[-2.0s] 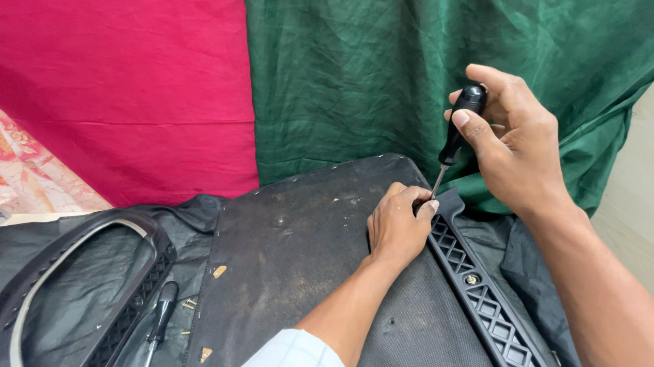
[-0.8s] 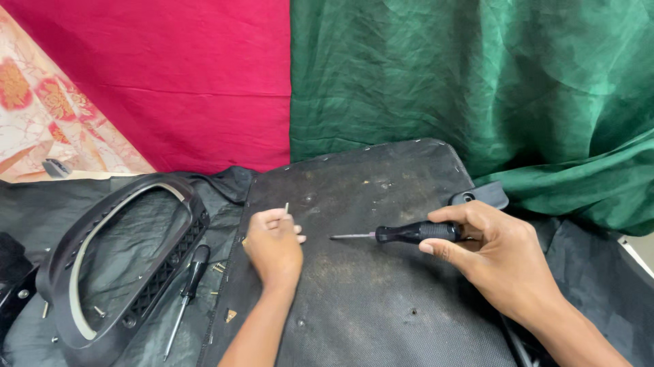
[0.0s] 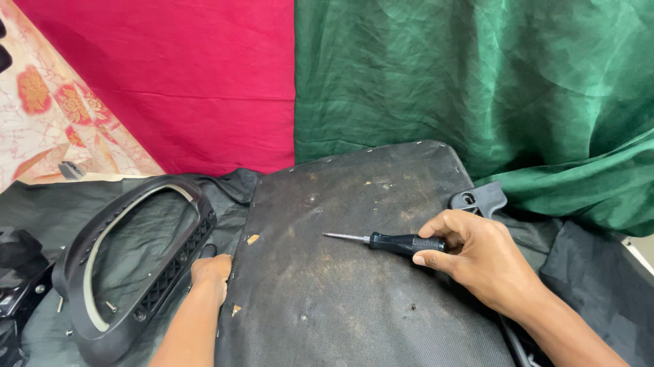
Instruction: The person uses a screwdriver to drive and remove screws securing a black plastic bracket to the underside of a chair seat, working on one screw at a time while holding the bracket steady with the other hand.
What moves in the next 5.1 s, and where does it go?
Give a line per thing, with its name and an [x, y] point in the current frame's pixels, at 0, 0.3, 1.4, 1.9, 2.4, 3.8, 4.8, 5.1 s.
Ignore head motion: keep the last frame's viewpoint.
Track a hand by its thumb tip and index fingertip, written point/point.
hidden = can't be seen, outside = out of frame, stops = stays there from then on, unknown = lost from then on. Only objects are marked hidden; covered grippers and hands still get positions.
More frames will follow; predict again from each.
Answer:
short black screwdriver with ribbed grip: [390, 243] [393, 239] [481, 207] [536, 203] [544, 205] [536, 213] [520, 209] [526, 207]
left hand: [233, 257]/[225, 261] [232, 241]/[215, 257] [473, 249]/[474, 239] [530, 239]/[540, 234] [537, 242]/[542, 235] [529, 253]/[532, 239] [532, 261]/[523, 251] [530, 264]/[524, 250]
right hand: [412, 255]/[424, 238] [420, 252]/[430, 226] [483, 194]/[498, 149] [533, 193]/[557, 136] [541, 195]/[559, 141] [512, 178]/[536, 147] [531, 194]/[535, 162] [508, 196]/[544, 164]

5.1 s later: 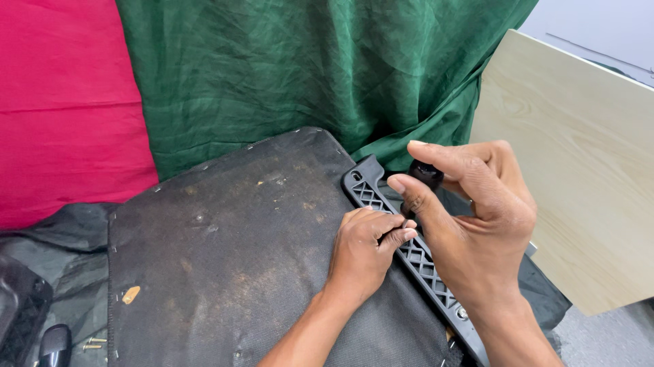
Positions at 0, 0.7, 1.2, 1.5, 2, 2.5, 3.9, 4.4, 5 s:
short black screwdriver with ribbed grip: [417, 188] [414, 189] [420, 188] [414, 185] [413, 187] [411, 187] [431, 186] [436, 181] [415, 184]
left hand: [415, 233]/[406, 223] [415, 235]/[407, 223] [414, 235]/[407, 225] [410, 236]/[403, 230] [414, 237]/[408, 227] [407, 244]/[408, 217] [394, 195]/[396, 179] [381, 187]/[357, 165] [381, 185]/[355, 156]
right hand: [399, 181]/[423, 146] [406, 180]/[419, 139] [397, 174]/[422, 141] [399, 181]/[402, 149] [405, 186]/[420, 147] [389, 188]/[401, 135] [428, 171]/[437, 127] [439, 170]/[451, 130] [412, 173]/[419, 131]

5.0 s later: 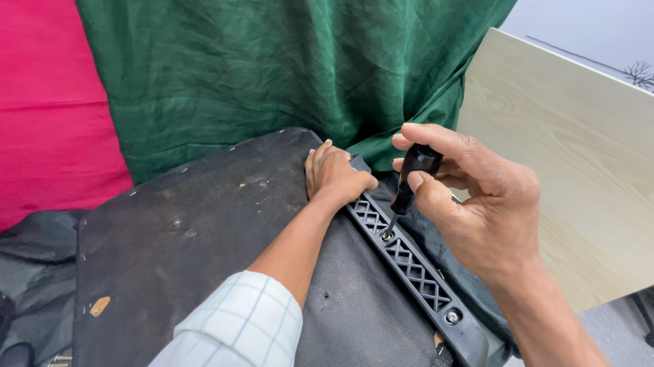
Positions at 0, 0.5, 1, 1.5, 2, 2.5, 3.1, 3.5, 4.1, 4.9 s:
left hand: [373, 186]/[345, 156] [372, 187]/[345, 156] [375, 178]/[346, 153] [382, 196]/[368, 173] [406, 230]/[399, 220] [405, 230]/[397, 224] stops
right hand: [405, 174]/[412, 129] [398, 171]/[400, 132] [393, 169]/[407, 125] [408, 153]/[417, 129] [422, 162]/[418, 124] [396, 164]/[422, 130] [383, 173]/[413, 134] [408, 172]/[412, 146] [396, 169]/[405, 140] [387, 185]/[407, 144]

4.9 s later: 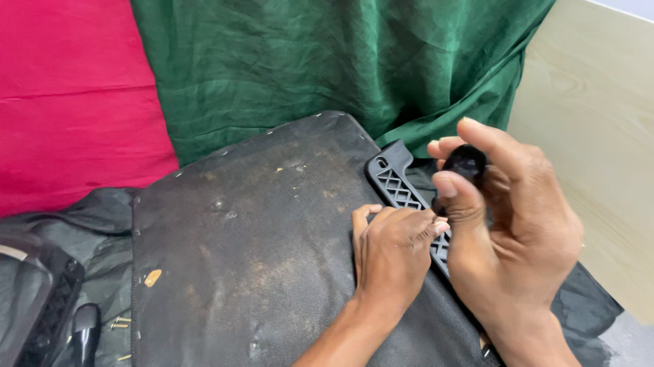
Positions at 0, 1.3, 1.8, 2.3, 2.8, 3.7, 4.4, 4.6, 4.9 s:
short black screwdriver with ribbed grip: [458, 177] [470, 180] [480, 192] [495, 183] [496, 180] [479, 177] [484, 193] stops
left hand: [445, 221]/[439, 221] [449, 228]/[442, 220] [409, 193]/[369, 177] [415, 171]/[368, 148] [415, 171]/[376, 164] [412, 175]/[369, 160] [414, 172]/[366, 154] stops
right hand: [442, 175]/[472, 130] [465, 153]/[493, 130] [471, 158]/[489, 126] [465, 164]/[503, 114] [461, 176]/[499, 131] [474, 153]/[505, 109] [493, 166]/[506, 121] [497, 169]/[499, 116] [459, 162]/[498, 107]

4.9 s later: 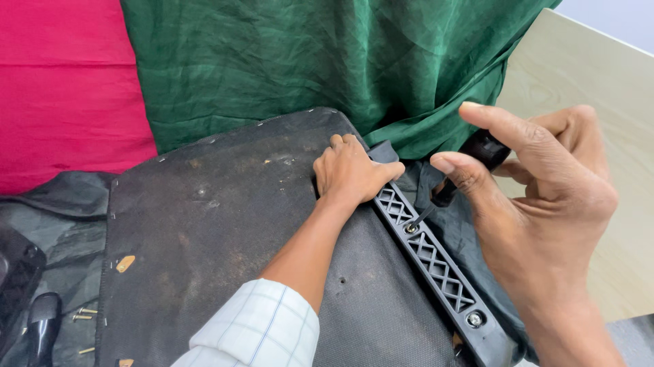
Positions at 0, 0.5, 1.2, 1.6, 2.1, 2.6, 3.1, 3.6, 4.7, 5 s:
short black screwdriver with ribbed grip: [456, 181] [442, 168] [181, 221] [72, 299] [41, 304] [51, 315] [61, 326] stops
long black screwdriver with rounded handle: [42, 336] [42, 336] [42, 336] outside [26, 336] [34, 299] [307, 192] [462, 158] [455, 162] [469, 166]
left hand: [398, 168]/[351, 147] [394, 172]/[355, 153] [192, 253]/[183, 259] [56, 317]/[12, 321] [55, 321]/[24, 335] [70, 265]/[40, 259] [319, 206]/[305, 174] [428, 202]/[433, 192] [420, 204]/[423, 193] [421, 206]/[423, 194]
right hand: [436, 158]/[474, 106] [461, 153]/[459, 99] [174, 233]/[214, 198] [80, 325]/[99, 274] [47, 338]/[81, 302] [85, 294]/[115, 246] [302, 174]/[317, 156] [452, 142]/[486, 74] [439, 138]/[470, 89] [454, 135]/[454, 87]

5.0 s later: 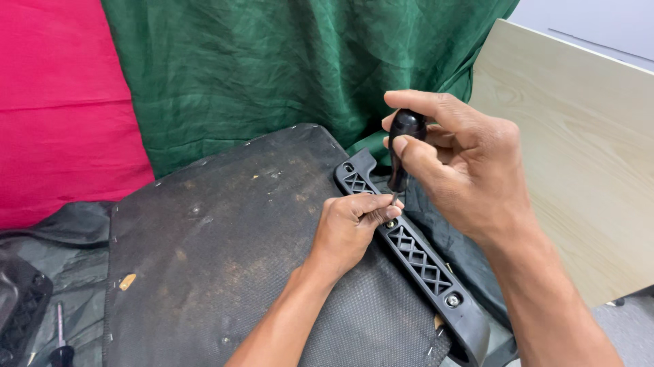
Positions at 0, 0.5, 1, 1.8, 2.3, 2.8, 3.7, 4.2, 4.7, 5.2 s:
long black screwdriver with rounded handle: [401, 165] [388, 164] [382, 163] [355, 166] [356, 160] [363, 167] [360, 163] [363, 162] [358, 163] [356, 165]
right hand: [399, 139]/[393, 96] [392, 135]/[393, 101] [397, 123]/[404, 90] [374, 142]/[384, 100] [368, 134]/[386, 88] [374, 129]/[385, 93] [395, 128]/[396, 93] [396, 128]/[403, 87] [386, 130]/[393, 94] [385, 134]/[398, 101]

